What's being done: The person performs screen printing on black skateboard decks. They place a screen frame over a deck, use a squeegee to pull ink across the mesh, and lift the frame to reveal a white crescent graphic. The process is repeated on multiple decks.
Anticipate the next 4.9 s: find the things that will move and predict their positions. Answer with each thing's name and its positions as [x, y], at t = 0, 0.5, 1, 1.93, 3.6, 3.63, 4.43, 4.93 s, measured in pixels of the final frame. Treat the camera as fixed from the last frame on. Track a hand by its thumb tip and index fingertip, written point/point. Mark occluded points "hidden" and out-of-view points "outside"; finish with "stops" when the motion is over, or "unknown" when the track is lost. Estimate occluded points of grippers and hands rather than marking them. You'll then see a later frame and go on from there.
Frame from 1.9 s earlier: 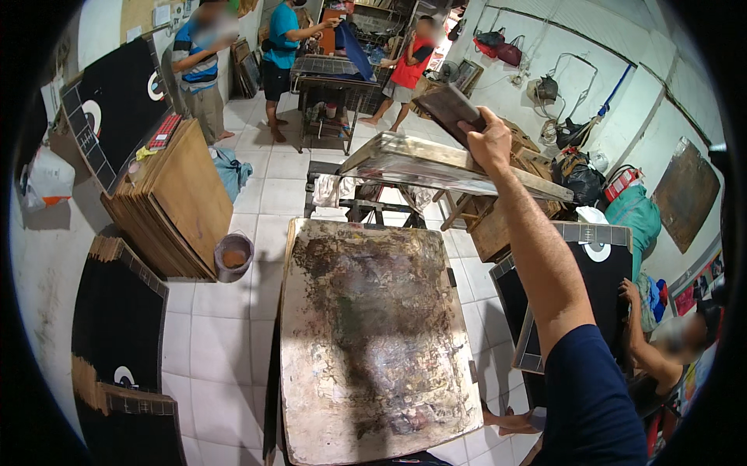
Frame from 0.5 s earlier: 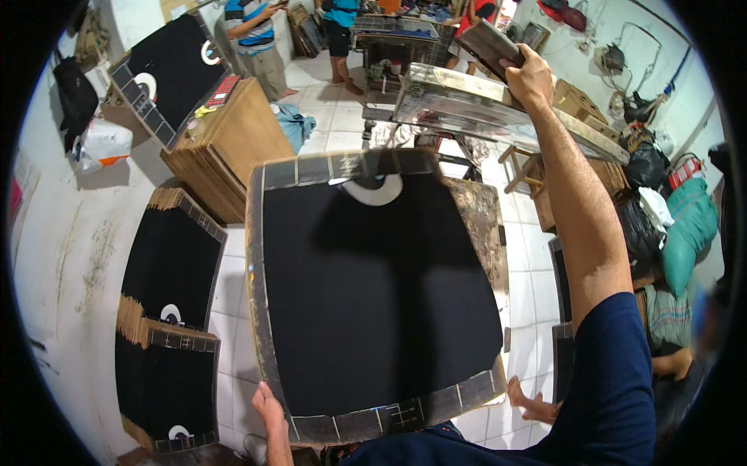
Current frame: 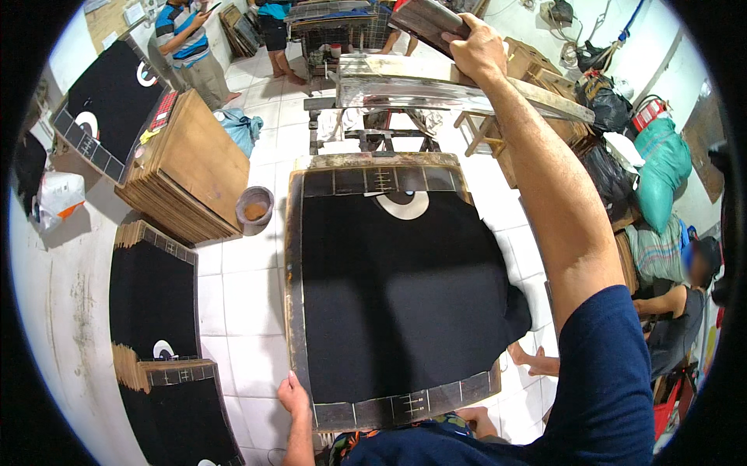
wooden squeegee: [430, 24] [428, 16] [436, 25] [470, 92] [318, 283] [320, 282] [354, 302] [385, 287]
hinged screen printing frame: [449, 90] [450, 84] [445, 78] [415, 129] [373, 205] [373, 205] [411, 219] [416, 213]
spray bottle with grey head: hidden hidden hidden hidden hidden hidden [519, 263] [524, 211]
board with black printed fabric: [397, 297] [394, 293] [392, 288] [397, 329] stops
left hand: [296, 372]/[296, 383] [319, 380]/[294, 379] [316, 376]/[289, 373] [405, 234]/[378, 220] [317, 280]/[316, 280] [318, 281]/[319, 279] [341, 295]/[335, 294] [364, 285]/[354, 283]
right hand: [446, 37]/[455, 17] [445, 25]/[455, 10] [447, 17]/[457, 4] [469, 104]/[476, 84] [448, 309]/[447, 307] [441, 310]/[440, 308] [519, 256]/[513, 252] [513, 209]/[511, 210]

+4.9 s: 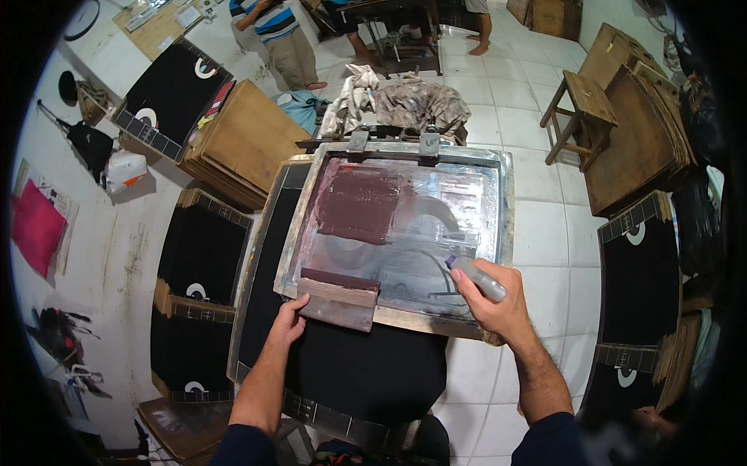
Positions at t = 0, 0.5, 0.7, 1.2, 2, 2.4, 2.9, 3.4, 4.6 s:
wooden squeegee: [337, 303] [335, 304] [329, 305] [272, 294] [290, 308] [341, 298] [345, 265] [375, 165] [375, 171]
hinged screen printing frame: [397, 233] [397, 232] [399, 233] [393, 239] [415, 247] [399, 236] [390, 228] [381, 229] [381, 229]
spray bottle with grey head: [481, 285] [475, 263] [511, 308] [480, 335] hidden hidden hidden hidden hidden
left hand: [307, 295]/[309, 289] [305, 296]/[308, 292] [301, 298]/[302, 291] [263, 297]/[265, 287] [271, 297]/[278, 292] [313, 297]/[316, 292] [318, 305]/[329, 321] [321, 313]/[293, 276] [318, 314]/[292, 278]
right hand: [453, 279]/[459, 277] [449, 246]/[456, 257] [491, 295]/[490, 292] [470, 337]/[477, 330] [456, 336]/[464, 330] [341, 336]/[333, 309] [363, 281]/[350, 262] [373, 172]/[375, 158] [367, 179]/[374, 166]

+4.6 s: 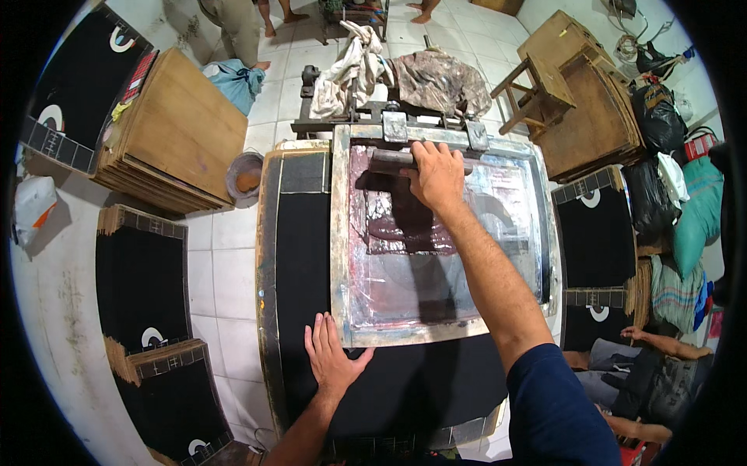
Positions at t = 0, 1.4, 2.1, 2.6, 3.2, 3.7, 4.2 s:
wooden squeegee: [418, 164] [425, 220] [427, 236] hidden hidden outside outside
hinged screen printing frame: [441, 235] [442, 228] [443, 228] [444, 142] [527, 43] [544, 53] [500, 48]
board with black printed fabric: hidden hidden hidden [275, 415] [293, 357] [299, 355] [203, 406]
left hand: [369, 345]/[329, 317] [377, 348]/[338, 329] [377, 342]/[341, 321] [439, 290]/[364, 234] [309, 409]/[312, 408] [307, 427]/[300, 421] [221, 411]/[223, 417]
right hand: [406, 173]/[417, 158] [431, 232]/[428, 210] [437, 251]/[433, 232] [462, 285]/[485, 243] outside outside outside

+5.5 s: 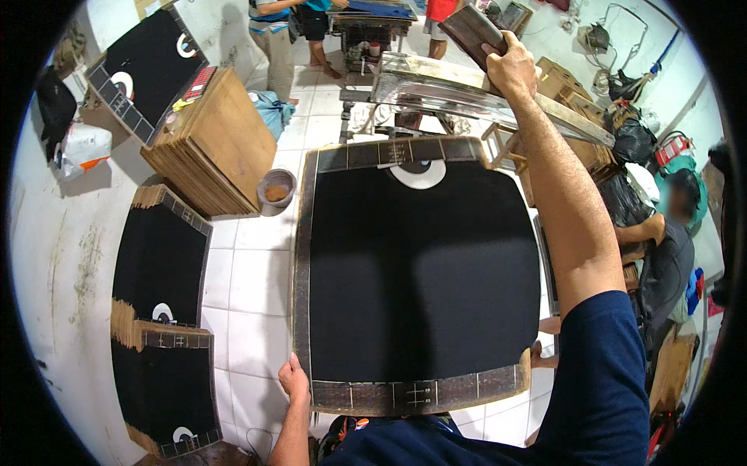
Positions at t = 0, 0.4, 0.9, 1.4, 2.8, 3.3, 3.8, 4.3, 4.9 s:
wooden squeegee: [474, 36] [473, 33] [473, 31] [473, 29] [424, 198] [421, 184] [422, 207] [427, 191] [419, 181]
hinged screen printing frame: [484, 98] [483, 94] [479, 85] [487, 94] [439, 210] stops
board with black printed fabric: [418, 274] [399, 279] stops
left hand: [292, 355]/[297, 369] [309, 374]/[286, 363] [312, 372]/[287, 364] [316, 358]/[285, 343] [385, 291]/[355, 261] [381, 291]/[353, 261] [383, 286]/[360, 253] [383, 285]/[361, 256] [377, 288]/[359, 257]
right hand: [491, 52]/[499, 32] [489, 43]/[501, 30] [486, 25]/[500, 15] [491, 46]/[497, 32] [421, 201]/[423, 190] [417, 191]/[421, 179] [425, 213]/[422, 204] [425, 200]/[425, 185] [421, 189]/[420, 177]

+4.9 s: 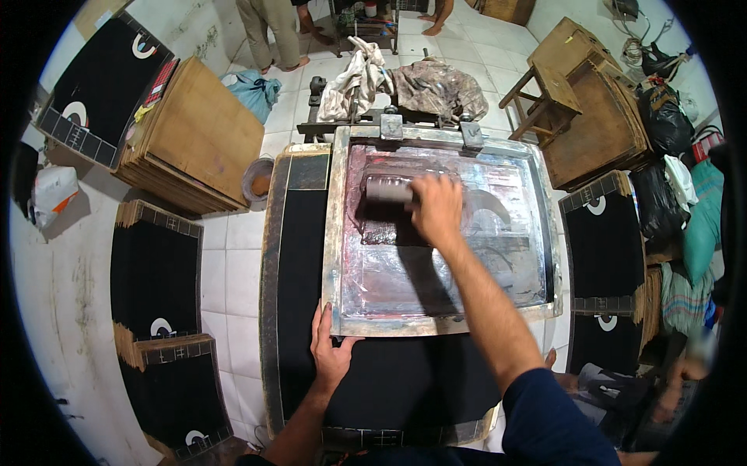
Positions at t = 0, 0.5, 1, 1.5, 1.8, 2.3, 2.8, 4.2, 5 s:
wooden squeegee: [411, 193] [433, 268] outside outside outside outside outside outside hidden
hinged screen printing frame: [441, 231] [463, 219] [516, 95] [494, 62] [497, 61] [501, 59] [485, 56] [504, 79] [480, 47]
board with black printed fabric: hidden hidden hidden [301, 364] [296, 355] [231, 348] [318, 361] [389, 317] [387, 314]
left hand: [356, 334]/[329, 304] [360, 324]/[312, 275] [275, 359]/[273, 361] [301, 418]/[303, 417] [288, 421]/[287, 421] [176, 363]/[174, 368] [452, 463]/[454, 450] [290, 412]/[268, 401] [285, 411]/[262, 400]
right hand: [414, 204]/[412, 188] [448, 295]/[452, 265] [522, 14]/outside outside outside outside outside outside outside

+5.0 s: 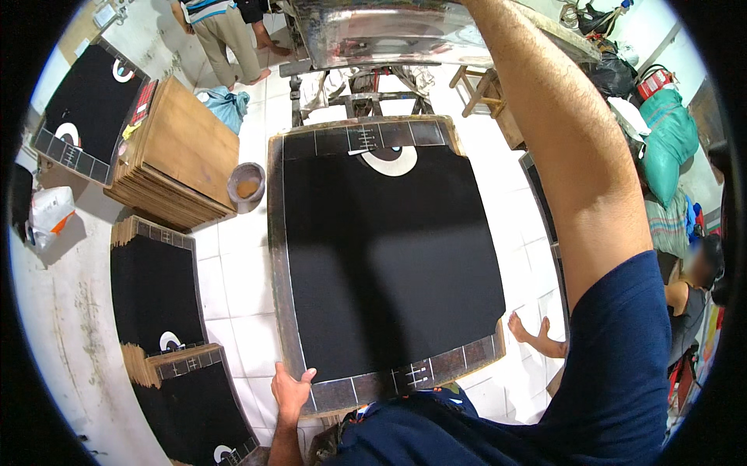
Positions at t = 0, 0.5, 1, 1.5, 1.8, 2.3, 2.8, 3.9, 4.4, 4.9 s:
wooden squeegee: hidden hidden hidden hidden hidden hidden [412, 168] [386, 144] [394, 176] [395, 169]
hinged screen printing frame: [420, 33] [416, 39] [412, 47] [410, 30] [415, 28] [425, 20] [438, 150] [414, 175] stops
board with black printed fabric: [385, 259] [386, 262] [385, 278] [385, 264] [385, 259] [385, 255] [386, 265] stops
left hand: [312, 372]/[287, 367] [289, 359]/[294, 369] [304, 383]/[292, 384] [307, 367]/[286, 364] [306, 364]/[284, 361] [308, 360]/[281, 359] [319, 218]/[338, 216] [377, 274]/[331, 248] [378, 272]/[330, 245] [375, 271]/[336, 252]
right hand: outside outside outside outside outside outside [427, 185]/[424, 162] [382, 154]/[387, 140] [393, 182]/[394, 170] [395, 176]/[395, 163]

